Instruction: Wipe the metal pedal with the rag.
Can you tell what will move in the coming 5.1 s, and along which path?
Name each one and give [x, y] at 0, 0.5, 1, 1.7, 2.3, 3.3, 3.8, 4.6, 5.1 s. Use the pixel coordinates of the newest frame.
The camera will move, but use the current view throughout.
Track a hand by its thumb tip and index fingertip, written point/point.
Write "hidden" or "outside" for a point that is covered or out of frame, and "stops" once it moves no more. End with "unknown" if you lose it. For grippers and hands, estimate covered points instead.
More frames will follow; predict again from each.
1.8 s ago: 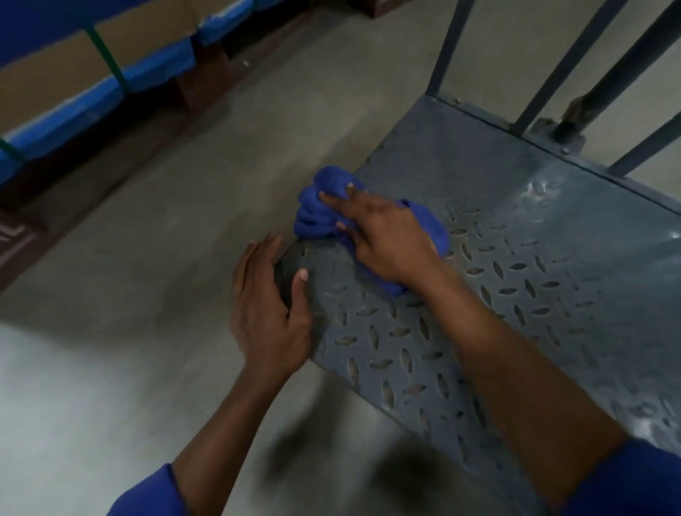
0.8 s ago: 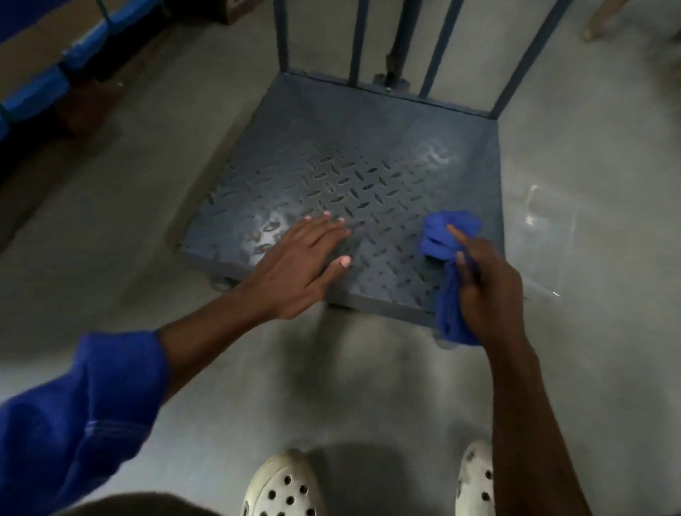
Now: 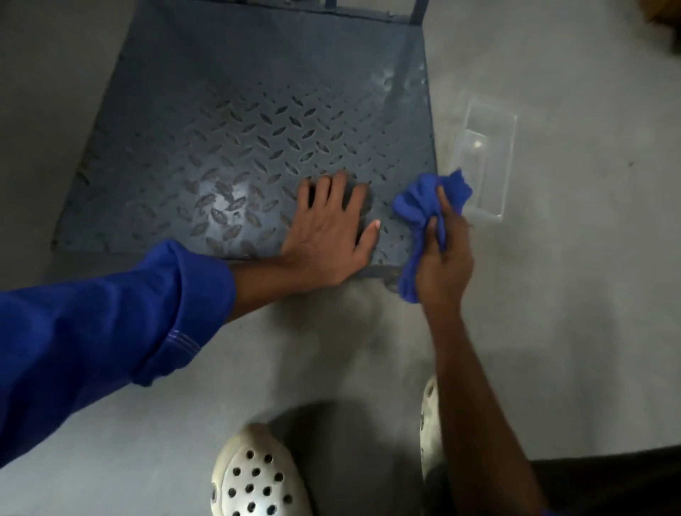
blue cloth rag: [424, 218] [425, 219] [317, 224] [99, 196] [66, 258] [60, 249] [184, 232] [315, 234] [409, 201]
left hand: [373, 218]/[353, 187] [372, 219]/[352, 188] [190, 223]/[175, 193] [149, 287]/[97, 249] [206, 308]/[188, 260] [206, 302]/[185, 258] [131, 300]/[118, 269] [245, 246]/[226, 210] [326, 218]/[299, 169]
right hand: [436, 216]/[445, 190] [438, 211]/[441, 187] [328, 236]/[310, 199] [106, 185]/[58, 171] [56, 262]/[23, 273] [14, 271]/[11, 270] [172, 257]/[138, 220] [307, 242]/[311, 211] [400, 189]/[421, 160]

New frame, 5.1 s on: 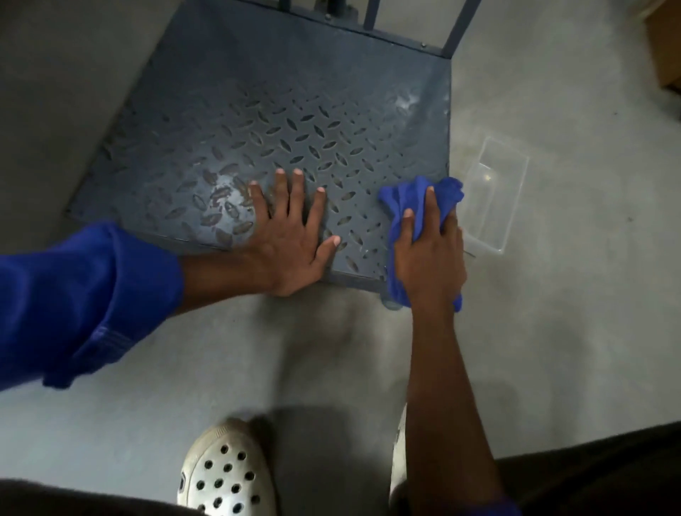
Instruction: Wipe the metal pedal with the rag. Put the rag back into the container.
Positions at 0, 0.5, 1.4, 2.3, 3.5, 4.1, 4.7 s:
blue cloth rag: [418, 223] [431, 109] [214, 118] [161, 64] [365, 148] [379, 151] [386, 151]
left hand: [336, 228]/[317, 177] [394, 175]/[370, 131] [220, 195]/[170, 174] [181, 113]/[107, 103] [301, 147]/[272, 108] [361, 149]/[353, 120] [377, 139]/[374, 112]
right hand: [411, 211]/[435, 186] [433, 91]/[451, 82] [229, 120]/[191, 83] [147, 52]/[147, 55] [363, 117]/[397, 105] [391, 141]/[408, 120] [384, 196]/[397, 173]

